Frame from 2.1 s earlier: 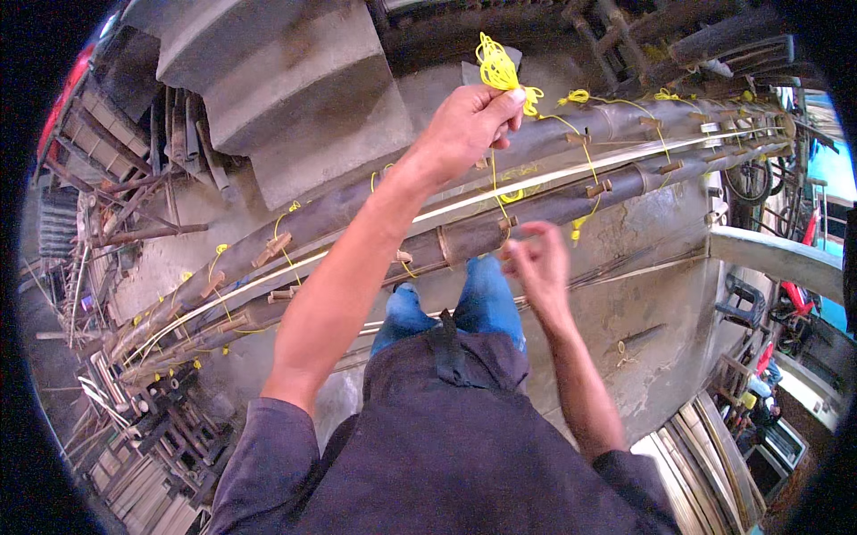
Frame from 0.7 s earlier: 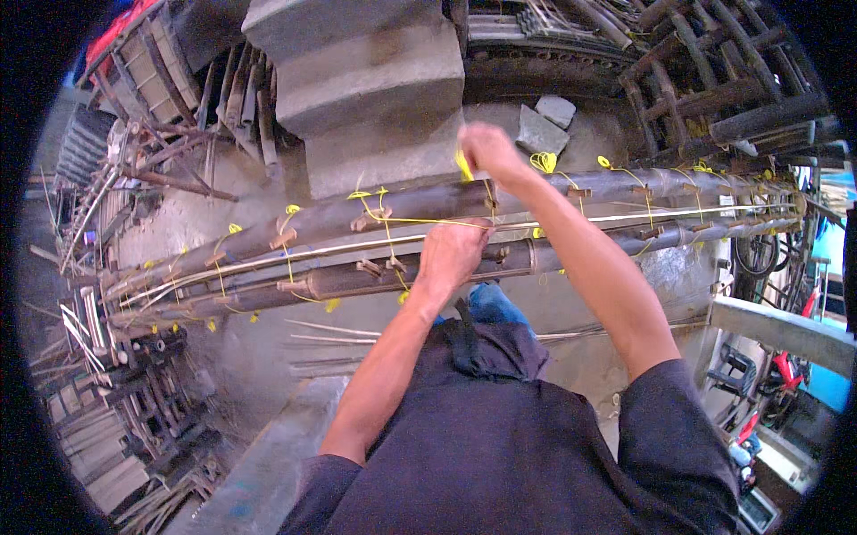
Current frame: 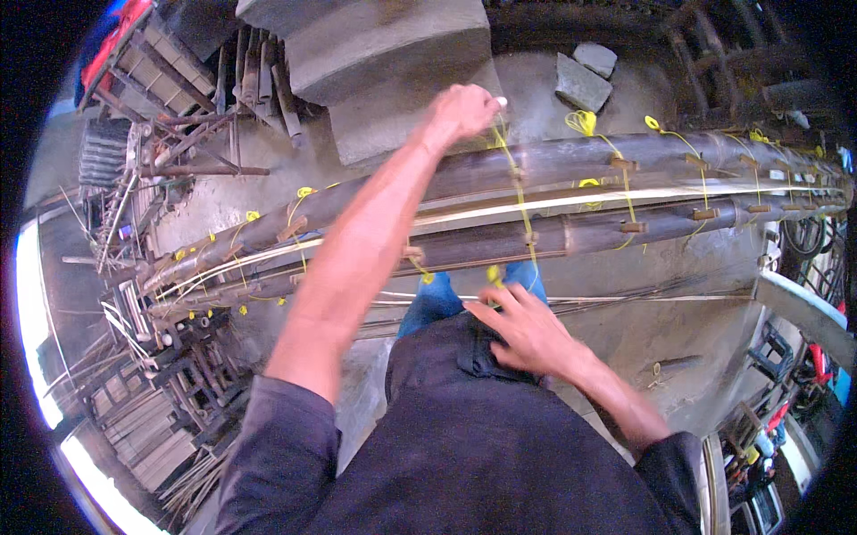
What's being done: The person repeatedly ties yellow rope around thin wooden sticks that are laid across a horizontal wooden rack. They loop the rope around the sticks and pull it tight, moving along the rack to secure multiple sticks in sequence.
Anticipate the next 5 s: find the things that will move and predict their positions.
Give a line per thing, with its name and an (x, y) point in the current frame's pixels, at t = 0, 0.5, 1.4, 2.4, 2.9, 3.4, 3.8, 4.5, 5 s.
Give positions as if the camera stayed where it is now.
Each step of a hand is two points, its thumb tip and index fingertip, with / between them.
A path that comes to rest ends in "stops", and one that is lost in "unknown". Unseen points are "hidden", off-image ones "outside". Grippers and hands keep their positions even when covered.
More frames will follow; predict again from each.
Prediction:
pale thin bamboo strip: (549, 203) (594, 197) (561, 203) (533, 195) (526, 202) (346, 239) (355, 254) (275, 250) (180, 284)
yellow rope with bundled ends: (420, 272) (360, 209) (412, 222) (392, 219) stops
yellow rope with bundled ends: (300, 251) (300, 251) (300, 251) (282, 233) (313, 241) (298, 240) stops
yellow rope with bundled ends: (241, 274) (241, 274) (241, 274) (241, 274) (241, 274) (234, 262) (238, 246) (235, 260) (235, 260)
left hand: (499, 103)/(487, 113) (413, 219)/(414, 211) (419, 120)/(422, 133) (320, 235)/(320, 235) (318, 142)/(324, 159) (247, 250)/(254, 237) (262, 243)/(263, 238) (218, 195)/(230, 188) (167, 305)/(168, 299)
right hand: (494, 331)/(477, 307) (360, 242)/(356, 233) (414, 321)/(417, 315) (274, 209)/(269, 189) (332, 313)/(317, 297) (243, 297)/(249, 295) (217, 198)/(222, 190) (239, 298)/(230, 288) (211, 250)/(217, 244)

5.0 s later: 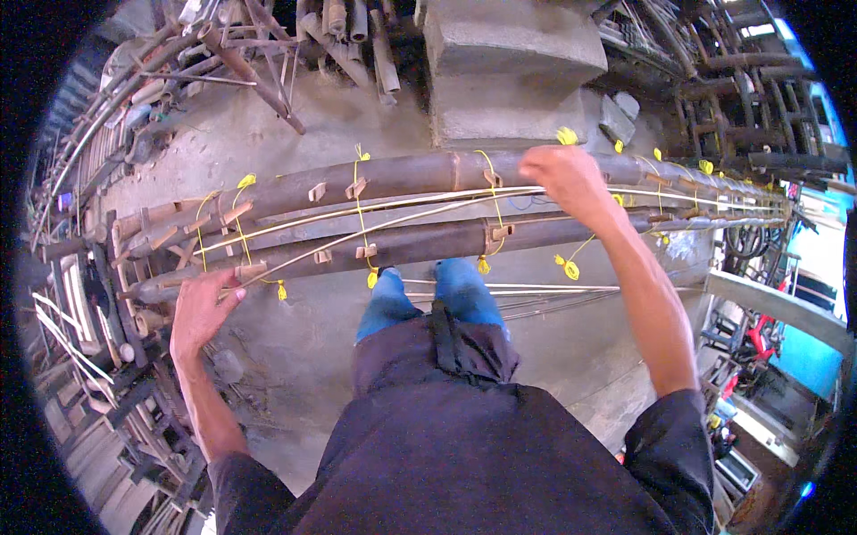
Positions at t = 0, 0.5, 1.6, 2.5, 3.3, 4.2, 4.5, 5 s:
pale thin bamboo strip: (669, 197) (674, 192) (674, 192) (650, 193) (610, 181) (535, 178) (568, 217) (490, 183)
yellow rope with bundled ends: (498, 207) (492, 209) (480, 210) hidden (492, 200) stops
yellow rope with bundled ends: (362, 225) (362, 225) (362, 225) (343, 188) (354, 215) stops
yellow rope with bundled ends: (245, 243) (245, 243) (245, 243) (245, 243) (245, 243) (250, 225) (252, 219) (243, 243)
left hand: (231, 289)/(228, 279) (337, 225)/(334, 195) (487, 113)/(471, 135) (359, 213)/(358, 206) (357, 126)/(354, 151) (255, 229)/(260, 227) (257, 228)/(261, 227) (255, 148)/(252, 165)
right hand: (529, 174)/(533, 169) (483, 277)/(478, 279) (438, 287)/(445, 285) (329, 238)/(331, 225) (327, 313)/(337, 314) (169, 238)/(170, 228) (235, 150)/(247, 162) (254, 317)/(261, 314)

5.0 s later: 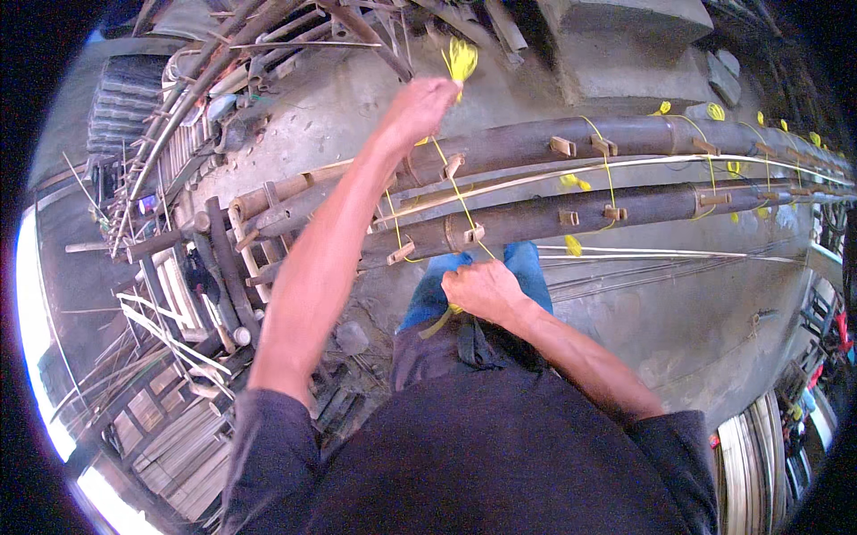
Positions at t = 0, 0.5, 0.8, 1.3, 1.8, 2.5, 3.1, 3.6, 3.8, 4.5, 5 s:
pale thin bamboo strip: (743, 160) (743, 160) (740, 170) (736, 175) (725, 184) (673, 179) (723, 173) (762, 194) (740, 172) (759, 172) (759, 172)
yellow rope with bundled ends: (463, 203) (482, 196) (482, 196) (457, 216) (495, 201) (531, 188) (479, 198) stops
yellow rope with bundled ends: (395, 221) (395, 221) (395, 221) (395, 228) (414, 226) (385, 230) (370, 230) (420, 190) (410, 227) (408, 189) (404, 194)
left hand: (461, 96)/(453, 116) (379, 173)/(380, 170) (414, 218)/(418, 200) (414, 212)/(419, 196) (412, 212)/(417, 195) (519, 314)/(529, 298) (406, 216)/(403, 201) (414, 204)/(408, 208) (407, 213)/(408, 208) (338, 39)/(337, 44) (396, 121)/(391, 114)
right hand: (450, 288)/(456, 285) (455, 279)/(456, 292) (428, 315)/(437, 304) (451, 365)/(452, 352) (480, 300)/(490, 293) (500, 300)/(508, 297) (370, 312)/(372, 298) (383, 112)/(393, 114) (390, 286)/(404, 286) (418, 220)/(421, 225) (423, 208)/(424, 207)

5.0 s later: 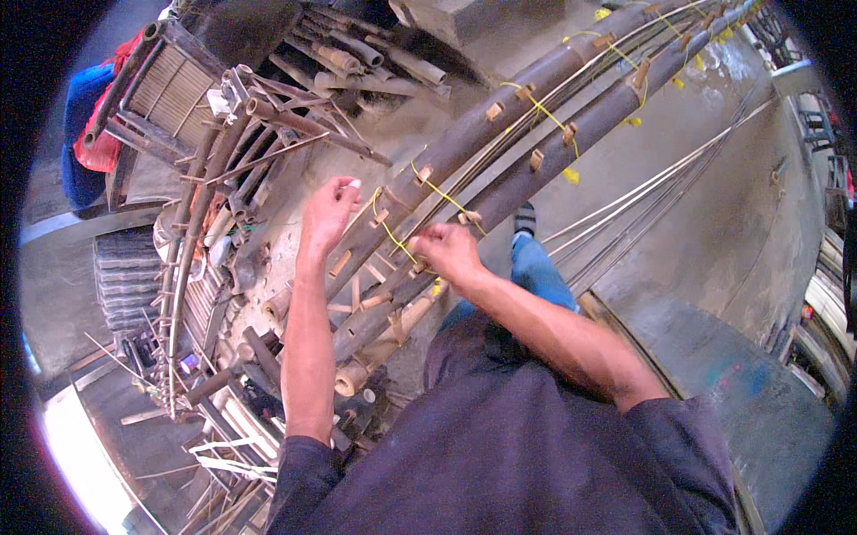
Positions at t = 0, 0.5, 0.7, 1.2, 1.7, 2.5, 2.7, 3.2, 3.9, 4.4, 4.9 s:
dark thin bamboo strip: hidden hidden hidden (625, 242) (625, 242) (682, 216) (754, 137) (749, 63) (659, 36) outside outside
left hand: (356, 186)/(351, 184) (358, 170)/(352, 177) (364, 176)/(358, 180) (487, 78)/(470, 66) (695, 66)/(688, 50) (678, 102)/(672, 87) (681, 181)/(675, 169) (687, 137)/(685, 133) (555, 124)/(548, 112) (622, 19)/(611, 13) (751, 32)/(750, 34)
right hand: (417, 242)/(419, 243) (433, 282)/(439, 283) (451, 295)/(456, 305) (667, 234)/(665, 233) (662, 201)/(659, 202) (709, 190)/(708, 192) (764, 129)/(763, 132) (763, 42)/(769, 41) (683, 49)/(685, 47) (664, 219)/(661, 225) (747, 72)/(744, 71)

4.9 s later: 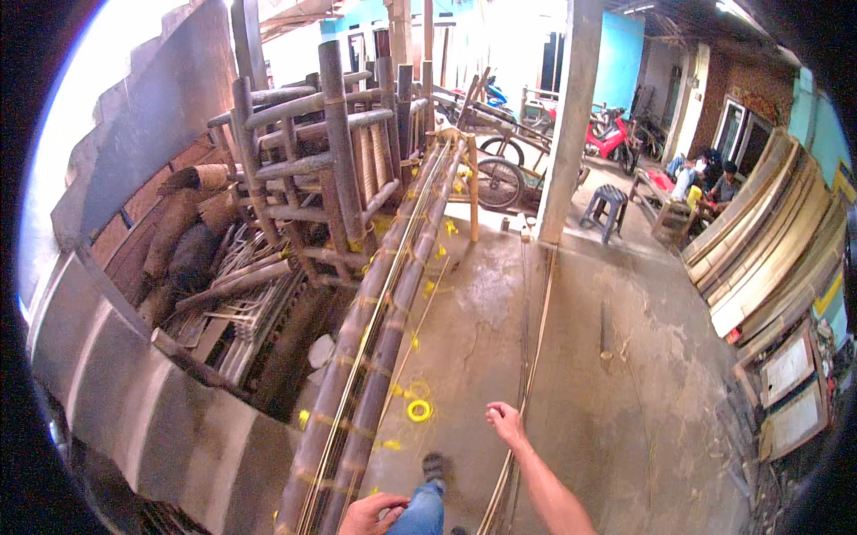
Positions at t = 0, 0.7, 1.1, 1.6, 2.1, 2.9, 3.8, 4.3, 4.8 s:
dark thin bamboo strip: (375, 314) hidden hidden hidden (451, 122) (458, 131) (441, 140) (443, 145) (443, 147)
yellow rope with bundled ends: hidden hidden (445, 180) (445, 180) (445, 180) (445, 180) (452, 163) (456, 160) (452, 178)
left hand: (402, 509)/(407, 503) (515, 212)/(521, 206) (454, 157)/(452, 157) (446, 147)/(442, 150) (464, 124)/(461, 129) (452, 156)/(449, 161) (455, 153)/(453, 155) (452, 156)/(451, 159) (427, 164)/(423, 171)
right hand: (493, 414)/(490, 411) (536, 375)/(539, 382) (500, 190)/(498, 193) (448, 127)/(442, 131) (476, 95)/(479, 97) (480, 157)/(476, 163) (420, 143)/(420, 147) (470, 143)/(468, 144) (485, 164)/(482, 170)

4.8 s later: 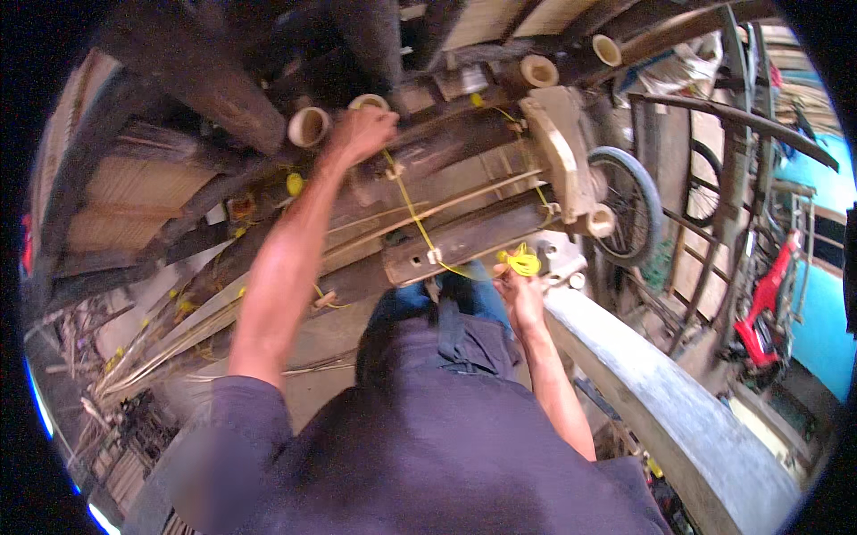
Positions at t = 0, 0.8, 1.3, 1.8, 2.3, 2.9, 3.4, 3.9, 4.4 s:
dark thin bamboo strip: (246, 293) (265, 276) (235, 301) (212, 322) (156, 356) (172, 353) (172, 353) (134, 367) hidden
yellow rope with bundled ends: (321, 294) (321, 294) (321, 294) (321, 294) (282, 272) (285, 274) (252, 292) stops
yellow rope with bundled ends: (230, 302) (230, 302) (230, 302) (230, 302) (230, 302) (230, 302) (230, 302) (267, 274) (260, 299)
left hand: (404, 126)/(385, 130) (531, 180)/(518, 181) (529, 55)/(522, 75) (297, 119)/(305, 117) (323, 253)/(322, 246) (291, 150)/(289, 168) (216, 244)/(226, 236) (260, 287)/(261, 284) (206, 248)/(226, 262)
right hand: (503, 274)/(497, 261) (476, 100)/(473, 90) (504, 270)/(493, 259) (373, 322)/(370, 297) (226, 206)/(251, 156) (337, 341)/(333, 336) (273, 357)/(268, 348) (234, 210)/(252, 192) (258, 367)/(266, 363)

